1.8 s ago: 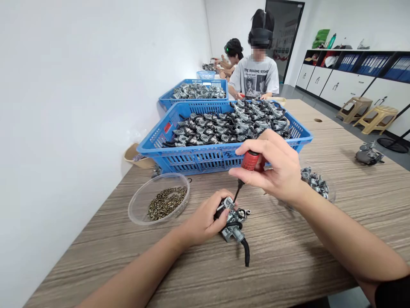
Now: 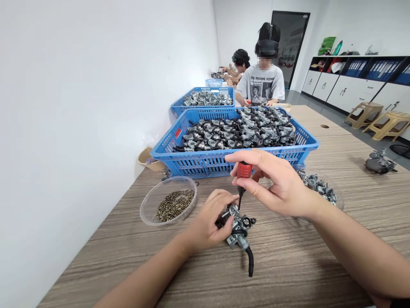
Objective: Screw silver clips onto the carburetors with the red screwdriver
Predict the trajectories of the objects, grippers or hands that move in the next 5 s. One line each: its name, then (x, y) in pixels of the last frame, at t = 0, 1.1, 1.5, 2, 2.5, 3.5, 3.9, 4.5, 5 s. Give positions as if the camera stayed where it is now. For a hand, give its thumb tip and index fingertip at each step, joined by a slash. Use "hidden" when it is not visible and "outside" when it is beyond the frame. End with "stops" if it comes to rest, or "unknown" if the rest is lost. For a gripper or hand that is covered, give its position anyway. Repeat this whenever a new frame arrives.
red screwdriver: (243, 181) (248, 179) (249, 182) (262, 192) (270, 196) (264, 188) (245, 175) (245, 178) (248, 182)
carburetor with black hose: (236, 228) (236, 228) (241, 230) (243, 233) (245, 231) (240, 231) (235, 229) stops
left hand: (231, 215)/(241, 204) (232, 216)/(241, 207) (233, 216)/(242, 207) (242, 221)/(250, 214) (243, 217)/(250, 212) (232, 216)/(242, 210) (229, 214)/(237, 205) (231, 217)/(238, 210) (231, 217)/(238, 211)
right hand: (239, 182)/(225, 162) (240, 182)/(229, 161) (241, 184)/(230, 164) (254, 197)/(239, 177) (263, 198)/(248, 191) (257, 190)/(247, 180) (239, 175)/(226, 158) (239, 178)/(226, 157) (235, 187)/(234, 174)

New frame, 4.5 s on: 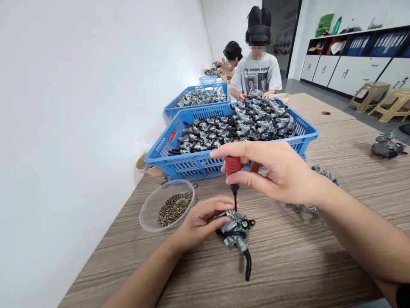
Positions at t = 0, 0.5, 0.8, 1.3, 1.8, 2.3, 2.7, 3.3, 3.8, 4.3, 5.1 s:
red screwdriver: (234, 179) (236, 184) (238, 183) (242, 182) (242, 184) (236, 187) (233, 191) (245, 184) (246, 186) (240, 189) (250, 186)
left hand: (229, 218)/(237, 210) (229, 218)/(237, 211) (231, 217)/(239, 210) (233, 219)/(242, 212) (234, 218)/(243, 208) (235, 219)/(242, 202) (234, 219)/(242, 206) (233, 219)/(244, 207) stops
right hand: (227, 179)/(210, 159) (222, 191)/(220, 177) (239, 187)/(219, 178) (243, 187)/(228, 176) (231, 196)/(233, 175) (232, 202)/(226, 176) (245, 188)/(222, 186) (250, 189)/(237, 184) (233, 186)/(244, 182) (234, 204)/(228, 191) (235, 181)/(243, 185)

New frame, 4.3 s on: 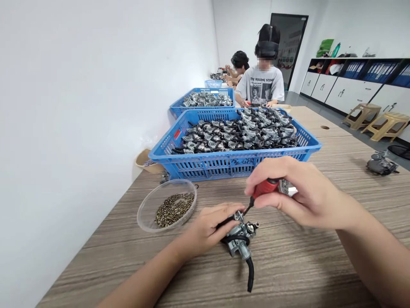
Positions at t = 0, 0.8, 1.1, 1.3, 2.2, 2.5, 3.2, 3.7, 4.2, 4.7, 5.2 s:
red screwdriver: (259, 192) (267, 190) (259, 190) (264, 202) (260, 195) (258, 193) (258, 195) (256, 202) (257, 194) (256, 189) (257, 195)
left hand: (236, 222)/(247, 209) (236, 223)/(249, 210) (237, 223)/(250, 209) (236, 222)/(248, 209) (236, 224)/(248, 210) (236, 221)/(248, 208) (236, 220)/(247, 207) (236, 220)/(248, 210) (237, 220)/(245, 219) (236, 221)/(248, 210) (236, 221)/(247, 209)
right hand: (253, 207)/(248, 193) (252, 184)/(260, 189) (261, 192)/(248, 191) (278, 205)/(258, 208) (264, 194)/(258, 196) (250, 192)/(264, 189) (258, 201)/(252, 196) (244, 204)/(250, 196) (237, 212)/(234, 181) (240, 196)/(246, 183) (264, 196)/(243, 192)

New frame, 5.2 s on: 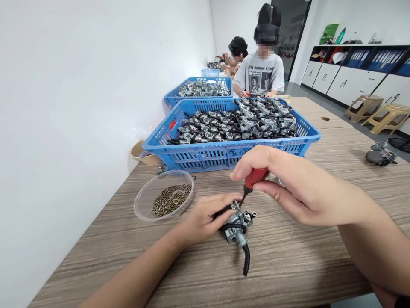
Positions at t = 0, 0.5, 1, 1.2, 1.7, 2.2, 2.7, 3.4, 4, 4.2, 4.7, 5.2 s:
red screwdriver: (252, 182) (257, 181) (256, 179) (259, 182) (254, 184) (260, 181) (260, 179) (260, 181) (256, 181) (258, 184) (256, 180) (259, 189)
right hand: (259, 183)/(238, 179) (265, 185)/(244, 182) (237, 188)/(251, 174) (256, 188)/(253, 186) (248, 187)/(246, 183) (252, 190)/(257, 188) (265, 178)/(259, 176) (263, 183)/(256, 182) (260, 190)/(241, 175) (262, 192)/(248, 190) (256, 186)/(248, 178) (242, 192)/(254, 189)

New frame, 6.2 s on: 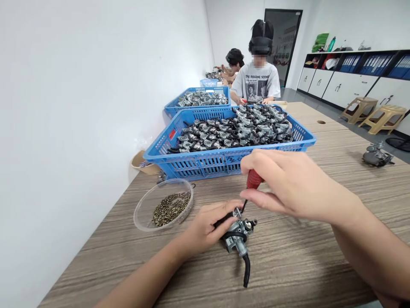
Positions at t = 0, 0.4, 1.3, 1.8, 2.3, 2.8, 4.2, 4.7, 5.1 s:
red screwdriver: (252, 185) (248, 193) (253, 193) (255, 189) (259, 188) (288, 200) (272, 196) (273, 197) (307, 235)
carburetor with black hose: (236, 234) (236, 233) (236, 233) (235, 232) (237, 236) (234, 238) (228, 241) (226, 242) (223, 248)
left hand: (234, 218)/(245, 207) (234, 216)/(245, 207) (234, 216)/(244, 204) (234, 215)/(244, 204) (237, 220)/(247, 210) (239, 224)/(241, 210) (217, 205)/(227, 211) (218, 213)/(230, 214) (220, 260)/(241, 234)
right hand: (241, 191)/(248, 179) (244, 202)/(237, 197) (256, 197)/(247, 200) (251, 193)/(252, 188) (248, 198)/(255, 188) (287, 203)/(274, 203) (271, 203)/(275, 198) (271, 207)/(274, 202) (303, 235)/(295, 242)

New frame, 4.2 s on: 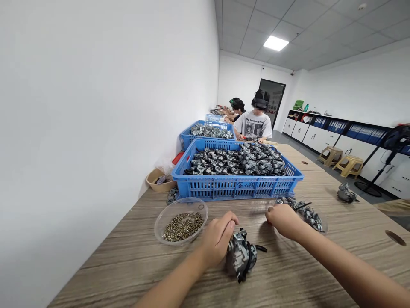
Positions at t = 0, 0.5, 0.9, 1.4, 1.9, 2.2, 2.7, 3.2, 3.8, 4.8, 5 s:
red screwdriver: (272, 220) (272, 221) (303, 252) (310, 273) (292, 273) (289, 268) (286, 264) (282, 264) (267, 240) (263, 246) (264, 245)
carburetor with black hose: (241, 254) (240, 254) (242, 254) (250, 260) (249, 255) (249, 256) (249, 256) (248, 257) (239, 240) stops
left hand: (233, 220)/(238, 228) (235, 226)/(242, 230) (245, 258)/(253, 245) (255, 264)/(256, 249) (257, 260)/(253, 246) (257, 259)/(251, 252) (256, 256)/(251, 253) (255, 258)/(250, 254) (246, 246)/(239, 241) (245, 255)/(242, 241) (247, 254)/(241, 241)
right hand: (270, 226)/(273, 222) (271, 229)/(273, 225) (299, 252)/(293, 260) (299, 267)/(293, 270) (268, 267)/(267, 268) (266, 264)/(269, 269) (265, 261)/(269, 267) (273, 257)/(266, 267) (247, 242)/(247, 237) (245, 248)/(247, 242) (247, 245)/(247, 240)

